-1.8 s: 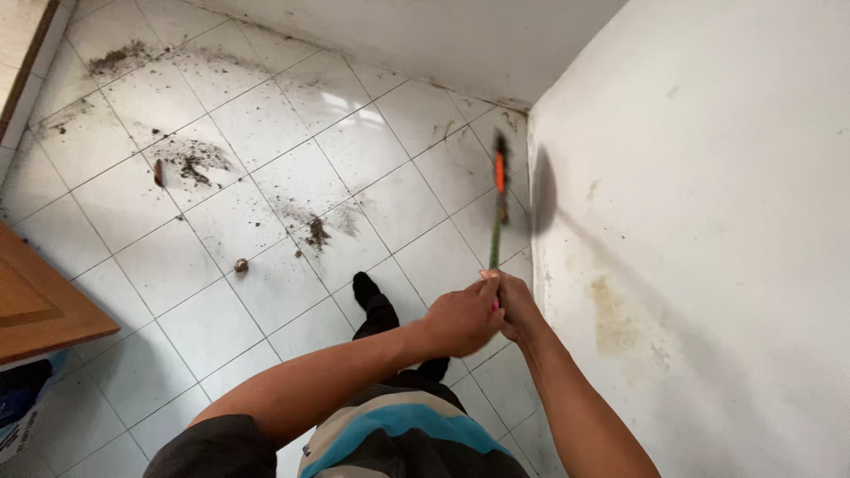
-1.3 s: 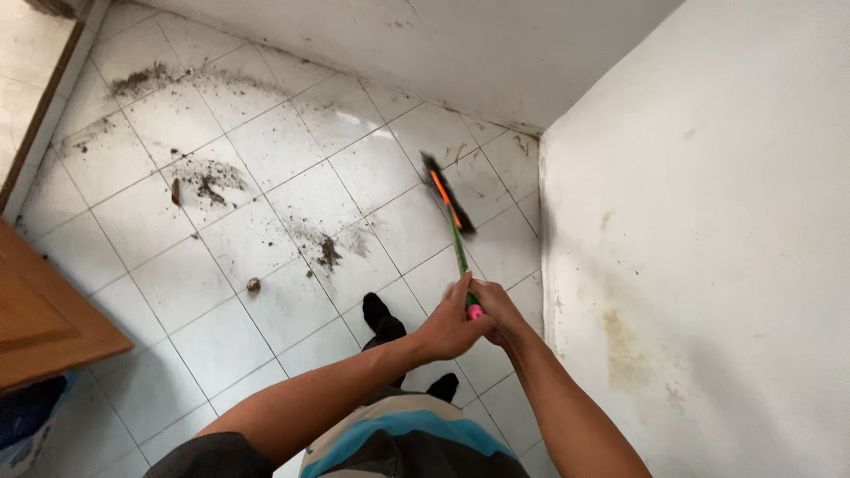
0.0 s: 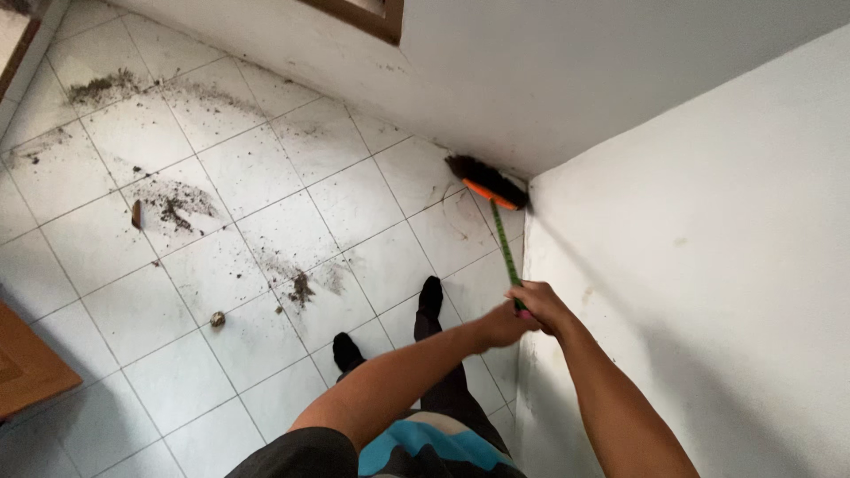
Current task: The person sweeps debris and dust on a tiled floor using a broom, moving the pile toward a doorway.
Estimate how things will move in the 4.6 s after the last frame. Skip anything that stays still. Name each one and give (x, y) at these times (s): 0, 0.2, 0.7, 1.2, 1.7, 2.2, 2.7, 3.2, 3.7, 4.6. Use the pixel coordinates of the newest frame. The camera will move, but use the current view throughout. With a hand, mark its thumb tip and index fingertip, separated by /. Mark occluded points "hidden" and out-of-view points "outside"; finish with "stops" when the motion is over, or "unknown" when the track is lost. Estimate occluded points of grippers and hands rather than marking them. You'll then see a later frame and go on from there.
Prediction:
broom with green handle and orange head: (494, 206) (486, 192) (486, 207) (387, 151) (375, 177) (276, 166) (245, 205) (223, 160) (173, 184) (173, 107)
left hand: (545, 330)/(539, 320) (564, 360)/(539, 340) (527, 309)/(521, 314) (477, 299)/(463, 279) (397, 242)/(410, 250) (371, 264)/(367, 268) (281, 275)/(278, 291) (302, 272)/(296, 283) (259, 262)/(257, 274) (323, 160)/(325, 169)
right hand: (510, 294)/(511, 302) (524, 313)/(523, 307) (489, 282)/(491, 291) (437, 263)/(435, 261) (383, 227)/(389, 243) (343, 238)/(353, 242) (273, 263)/(279, 270) (283, 250)/(293, 254) (243, 254)/(252, 258) (287, 168)/(292, 172)

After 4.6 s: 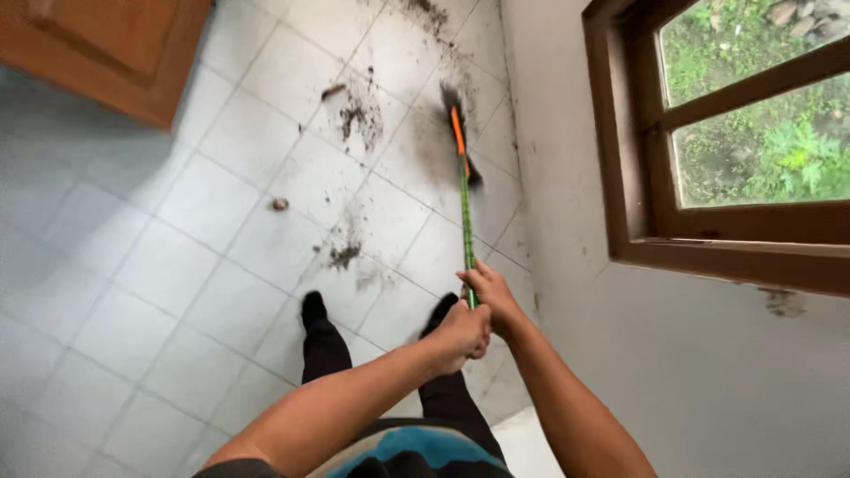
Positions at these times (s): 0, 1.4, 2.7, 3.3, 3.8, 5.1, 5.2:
broom with green handle and orange head: (462, 162) (466, 277) (416, 329) (392, 363) (476, 273) (372, 301) (325, 334)
left hand: (490, 312)/(483, 321) (460, 371)/(457, 383) (546, 353)/(547, 364) (590, 402)/(589, 421) (570, 366)/(566, 380) (490, 409)/(489, 425) (471, 431)/(471, 449)
right hand: (464, 276)/(461, 276) (447, 338)/(445, 348) (482, 328)/(486, 334) (504, 380)/(489, 358) (513, 320)/(521, 327) (436, 371)/(437, 367) (414, 397)/(412, 395)

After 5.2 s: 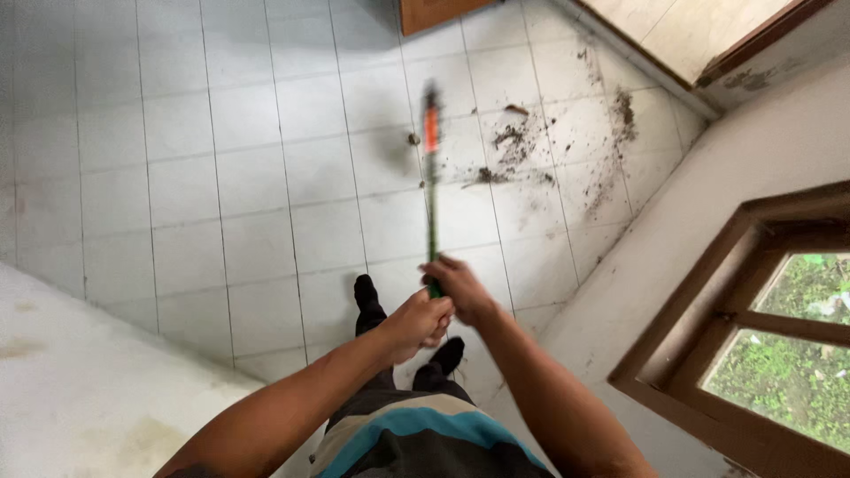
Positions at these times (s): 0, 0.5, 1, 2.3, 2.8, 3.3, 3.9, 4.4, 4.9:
broom with green handle and orange head: (432, 162) (415, 146) (388, 51) (344, 65) (434, 55) (341, 29) outside outside outside
left hand: (450, 306)/(441, 313) (427, 220)/(420, 223) (363, 172)/(353, 171) (378, 169)/(366, 169) (390, 147)/(379, 149) (389, 126)/(381, 128) (453, 88)/(441, 87) (336, 38)/(313, 17) (355, 13)/outside
right hand: (425, 265)/(420, 269) (414, 215)/(411, 209) (363, 148)/(360, 157) (357, 160)/(363, 150) (396, 129)/(397, 142) (363, 135)/(364, 108) (439, 89)/(438, 94) (318, 45)/(309, 55) (361, 57)/(366, 50)

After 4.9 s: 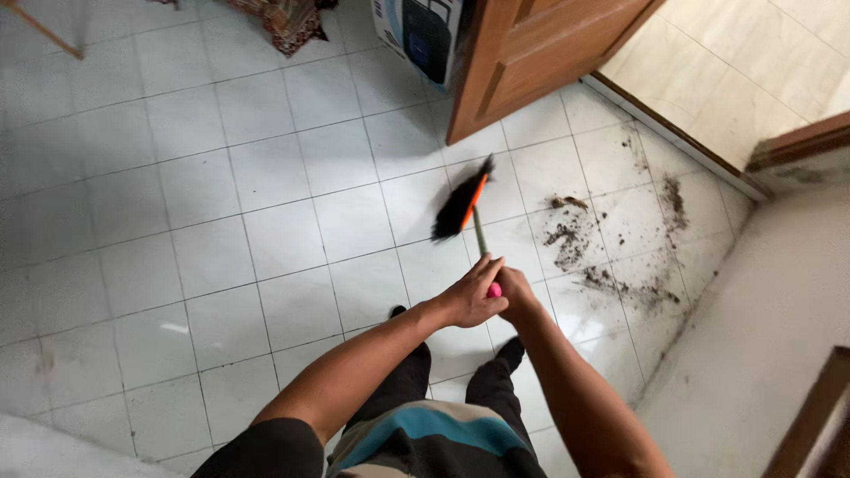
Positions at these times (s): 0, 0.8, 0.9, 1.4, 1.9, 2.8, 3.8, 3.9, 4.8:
broom with green handle and orange head: (474, 210) (544, 215) (569, 209) (517, 230) (662, 180) (741, 195) (662, 177) (676, 168) (715, 197)
pile of dark dirt and debris: (584, 255) (584, 255) (600, 245) (591, 260) (591, 260) (591, 260) (591, 260) (729, 174) (748, 155)
left hand: (502, 302)/(495, 256) (548, 300)/(558, 259) (549, 306)/(558, 261) (604, 362)/(580, 297) (645, 343)/(622, 281) (717, 358)/(710, 359) (660, 225)/(656, 223) (660, 226)/(654, 223) (666, 231)/(661, 226)
right hand: (479, 294)/(481, 282) (524, 290)/(526, 277) (534, 292)/(536, 281) (555, 305)/(545, 313) (620, 295)/(625, 286) (682, 310)/(678, 304) (631, 211)/(621, 217) (636, 208)/(629, 213) (653, 215)/(646, 218)

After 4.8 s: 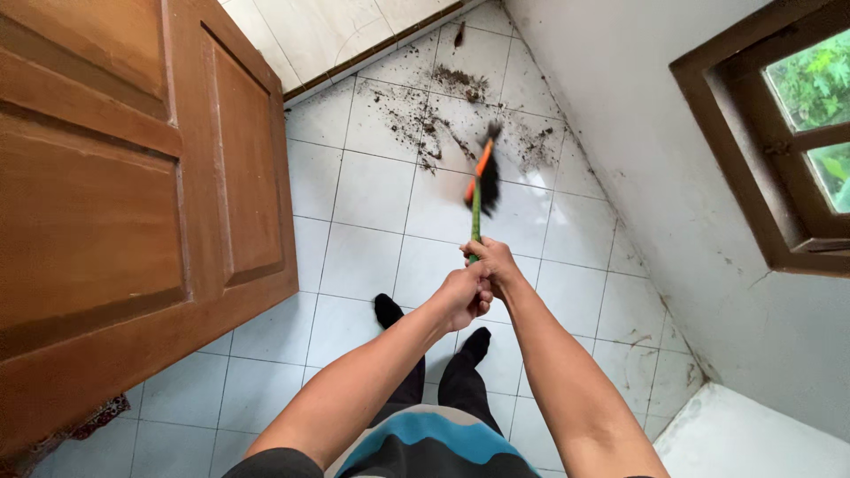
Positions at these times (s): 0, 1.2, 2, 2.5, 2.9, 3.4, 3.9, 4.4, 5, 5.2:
broom with green handle and orange head: (478, 186) (558, 123) (596, 126) (564, 65) (436, 30) (455, 36) (460, 157) (403, 120) (411, 34) (438, 73)
pile of dark dirt and debris: (452, 130) (494, 79) (442, 108) (442, 108) (417, 91) (409, 83) (409, 83) (385, 55) (391, 46) (391, 46)
left hand: (488, 271)/(482, 278) (578, 252)/(575, 262) (568, 219)/(561, 221) (550, 201)/(549, 207) (456, 157)/(450, 165) (489, 219)/(477, 230) (557, 312)/(555, 328) (487, 239)/(491, 246) (511, 207)/(513, 215) (535, 257)/(533, 263)
right hand: (466, 245)/(465, 250) (547, 215)/(544, 223) (544, 200)/(544, 208) (526, 173)/(528, 178) (430, 134)/(431, 140) (461, 160)/(463, 165) (504, 262)/(502, 260) (445, 204)/(446, 203) (460, 152)/(461, 152) (482, 196)/(482, 191)

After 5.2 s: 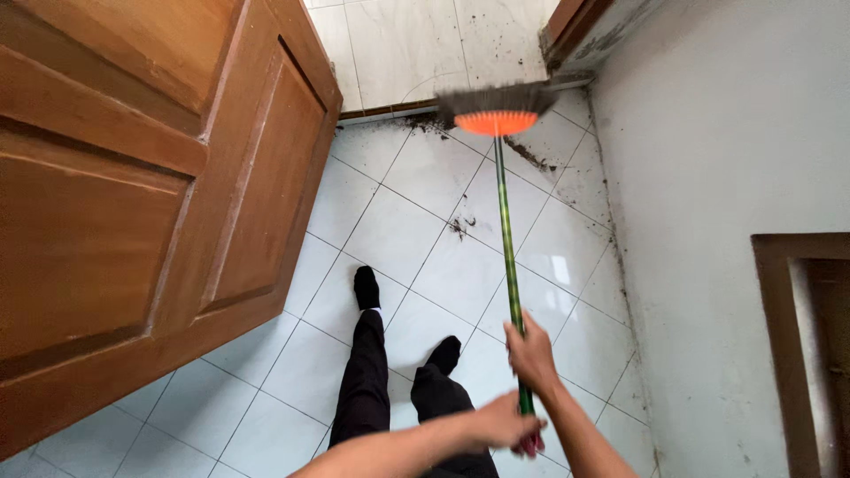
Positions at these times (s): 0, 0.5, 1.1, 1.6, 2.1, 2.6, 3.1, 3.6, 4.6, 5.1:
broom with green handle and orange head: (501, 173) (462, 185) (513, 122) (545, 194) (546, 172) (504, 146) (571, 165) (532, 140) (469, 58) (470, 50)
pile of dark dirt and debris: (432, 123) (432, 123) (432, 123) (432, 123) (432, 123) (475, 114) (439, 119) stops
left hand: (542, 418)/(537, 420) (515, 328)/(515, 344) (546, 359)/(548, 369) (501, 330)/(495, 336) (526, 412)/(522, 397) (541, 327)/(538, 331) (519, 364)/(514, 362) (495, 360)/(482, 356) (470, 277)/(459, 273) (450, 199)/(440, 207)
right hand: (504, 324)/(506, 315) (477, 292)/(484, 274) (517, 282)/(526, 265) (499, 279)/(497, 287) (519, 335)/(530, 323) (516, 270)/(519, 268) (519, 299)/(528, 289) (492, 284)/(491, 280) (448, 206)/(448, 212) (440, 155)/(442, 164)

